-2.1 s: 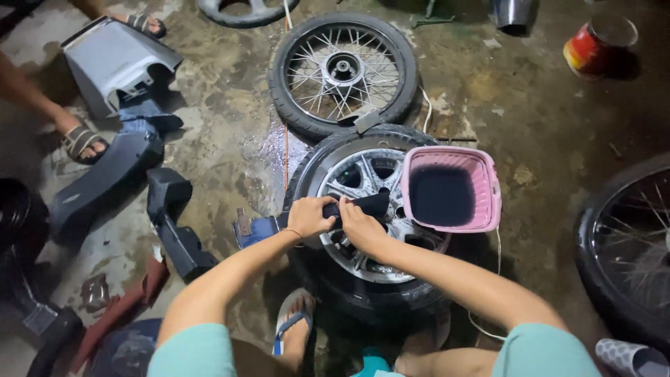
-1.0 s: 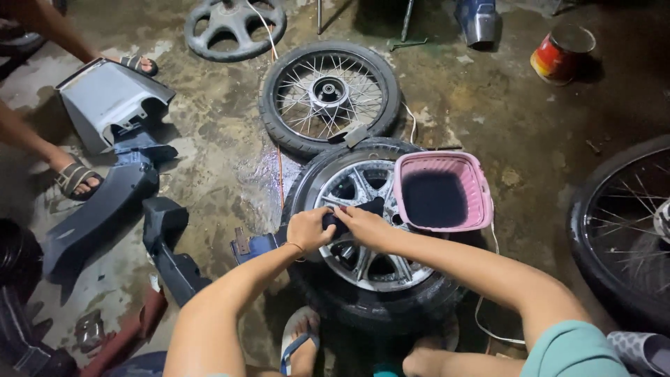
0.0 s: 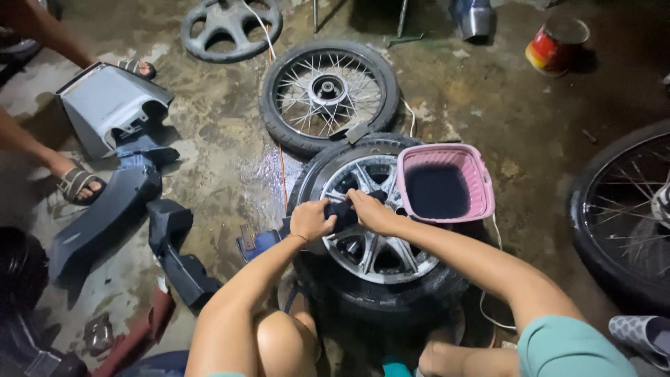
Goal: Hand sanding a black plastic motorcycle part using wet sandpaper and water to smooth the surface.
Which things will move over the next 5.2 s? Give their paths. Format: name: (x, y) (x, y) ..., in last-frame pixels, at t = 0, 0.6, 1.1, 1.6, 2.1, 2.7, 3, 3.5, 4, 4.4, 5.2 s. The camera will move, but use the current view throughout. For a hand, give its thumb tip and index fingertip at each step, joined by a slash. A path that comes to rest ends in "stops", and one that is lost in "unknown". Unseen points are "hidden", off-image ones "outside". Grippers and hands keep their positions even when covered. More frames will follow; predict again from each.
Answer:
black plastic motorcycle part: (329, 219) (330, 216) (324, 220) (326, 216) (325, 219) (322, 231) stops
small worn red sandpaper piece: hidden hidden (355, 202) hidden hidden hidden (382, 210) (381, 211) (380, 212) (374, 213) (362, 217)
left hand: (333, 218)/(327, 207) (333, 214)/(328, 204) (337, 216)/(330, 208) (344, 225)/(332, 211) (341, 224)/(331, 213) (338, 244)/(331, 229) (337, 242)/(330, 229) stops
right hand: (351, 206)/(348, 199) (356, 211)/(347, 196) (351, 204)/(350, 193) (355, 211)/(352, 197) (360, 207)/(357, 193) (355, 227)/(350, 211) (376, 219)/(376, 204) (376, 220)/(375, 205) (375, 219)/(376, 204) (346, 228)/(344, 212) (357, 225)/(357, 209)

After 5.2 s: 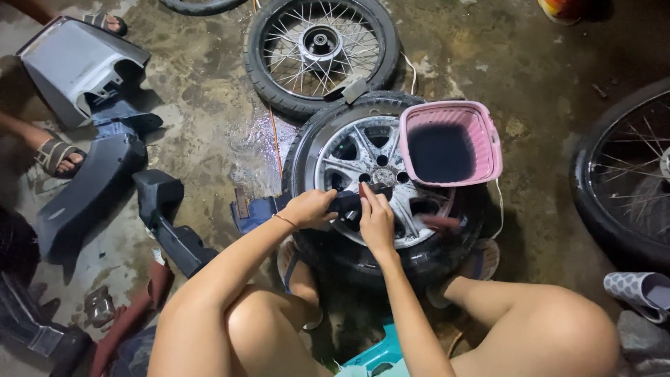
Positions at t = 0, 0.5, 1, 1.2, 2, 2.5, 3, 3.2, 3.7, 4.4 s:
small worn red sandpaper piece: (364, 190) (415, 172) (454, 172) (449, 174) hidden hidden hidden hidden hidden hidden
larger folded red sandpaper sheet: (440, 222) (440, 222) (440, 222) (440, 222) (447, 145) (425, 147) (421, 147) (424, 148) (430, 150) (455, 127)
right hand: (360, 199)/(360, 182) (416, 173)/(426, 163) (466, 183)/(469, 174) (443, 210)/(450, 213) (452, 163)/(457, 155) (437, 160)/(441, 148) (432, 159)/(424, 147) (436, 163)/(428, 151) (430, 168)/(431, 160) (454, 136)/(457, 131)

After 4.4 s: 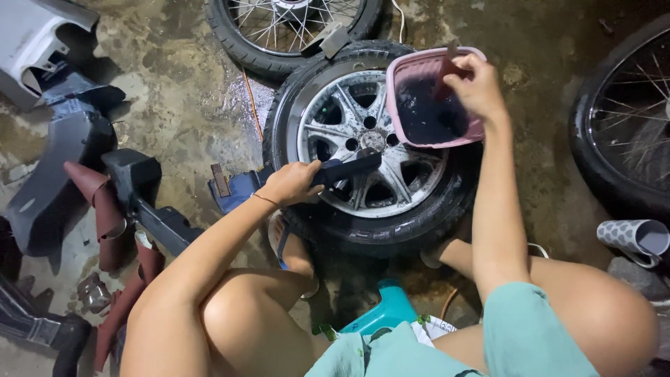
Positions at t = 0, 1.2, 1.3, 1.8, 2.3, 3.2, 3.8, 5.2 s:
larger folded red sandpaper sheet: (448, 73) (447, 64) (453, 62) (485, 89) (424, 95) (341, 148) (344, 148) (350, 156)
left hand: (317, 187)/(312, 172) (316, 187)/(311, 173) (315, 187)/(310, 172) (316, 186)/(310, 172) (315, 176)/(307, 165) (313, 173)/(303, 164) (315, 176)/(307, 166) (329, 180)/(320, 170)
right hand: (446, 81)/(450, 74) (466, 69)/(467, 54) (471, 69)/(472, 50) (498, 87)/(510, 71) (429, 90)/(436, 80) (348, 164)/(353, 145) (355, 162)/(355, 148) (349, 169)/(353, 151)

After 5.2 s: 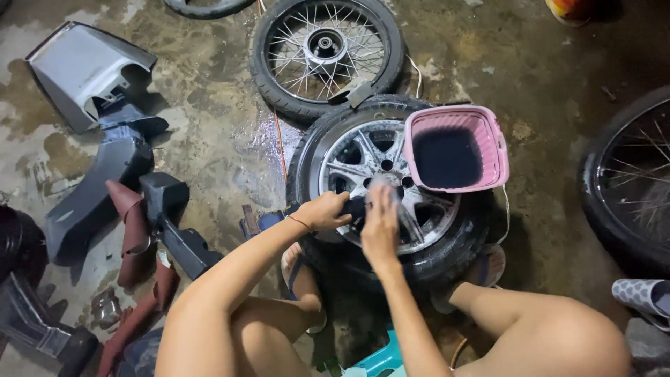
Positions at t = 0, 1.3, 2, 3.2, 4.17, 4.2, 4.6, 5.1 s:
black plastic motorcycle part: (330, 212) (332, 213) (329, 211) (326, 190) (315, 200) stops
larger folded red sandpaper sheet: (381, 194) (368, 196) (388, 184) (382, 180) (366, 217) (365, 217) (367, 214) (379, 192)
left hand: (350, 216)/(342, 206) (349, 216)/(342, 205) (348, 216)/(341, 205) (328, 210)/(332, 171) (347, 230)/(342, 180) stops
right hand: (370, 208)/(375, 191) (367, 212)/(367, 194) (383, 202)/(385, 186) (368, 183)/(378, 178) (380, 226)/(366, 212) (377, 230)/(364, 212) (355, 241)/(358, 209) (373, 213)/(369, 196)

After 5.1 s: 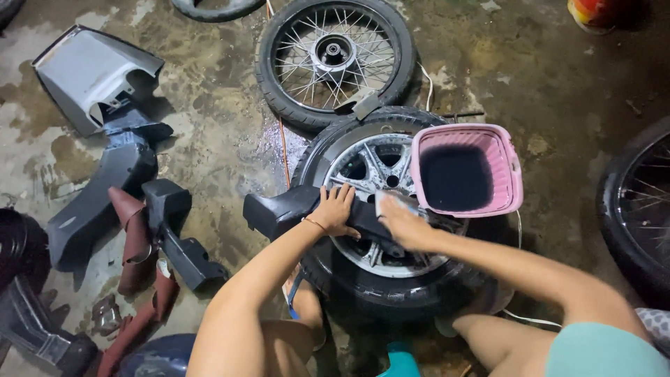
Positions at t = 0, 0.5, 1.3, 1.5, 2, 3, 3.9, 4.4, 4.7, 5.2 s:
black plastic motorcycle part: (325, 210) (326, 211) (326, 220) (325, 220) (322, 221) (344, 170) (344, 174) (341, 191) (339, 198) (339, 204)
larger folded red sandpaper sheet: (389, 204) (390, 210) (381, 220) (387, 216) (377, 227) (385, 203) (396, 191) (394, 198) (392, 202) (401, 206)
left hand: (358, 239)/(352, 188) (359, 239)/(354, 187) (363, 250)/(353, 193) (361, 253)/(353, 193) (357, 256)/(352, 196) (354, 207)/(383, 165) (354, 211)/(382, 169) (362, 225)/(379, 186) (367, 230)/(380, 185) (371, 232)/(377, 185)
right hand: (383, 226)/(379, 208) (385, 229)/(382, 209) (382, 245)/(374, 224) (388, 241)/(380, 219) (377, 251)/(371, 230) (383, 228)/(377, 202) (387, 214)/(384, 192) (391, 215)/(385, 204) (395, 217)/(391, 213) (391, 226)/(389, 217)

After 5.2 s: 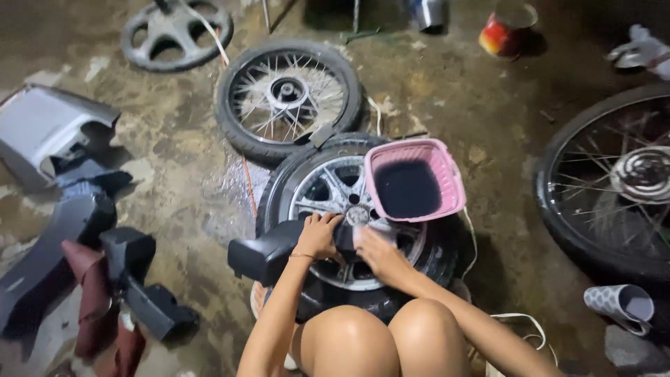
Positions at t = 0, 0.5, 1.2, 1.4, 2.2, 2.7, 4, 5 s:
larger folded red sandpaper sheet: (365, 235) (362, 238) (362, 235) (358, 219) (369, 240) (360, 221) (362, 228) (368, 213)
left hand: (341, 265)/(342, 218) (342, 266)/(338, 216) (343, 265)/(330, 215) (342, 264)/(330, 216) (339, 254)/(332, 216) (341, 255)/(325, 212) (337, 249)/(326, 212) (339, 247)/(328, 212)
right hand: (359, 256)/(356, 248) (352, 257)/(349, 243) (350, 251)/(347, 238) (345, 233)/(346, 223) (358, 257)/(355, 249) (350, 234)/(349, 226) (349, 242)/(347, 235) (355, 228)/(359, 228)

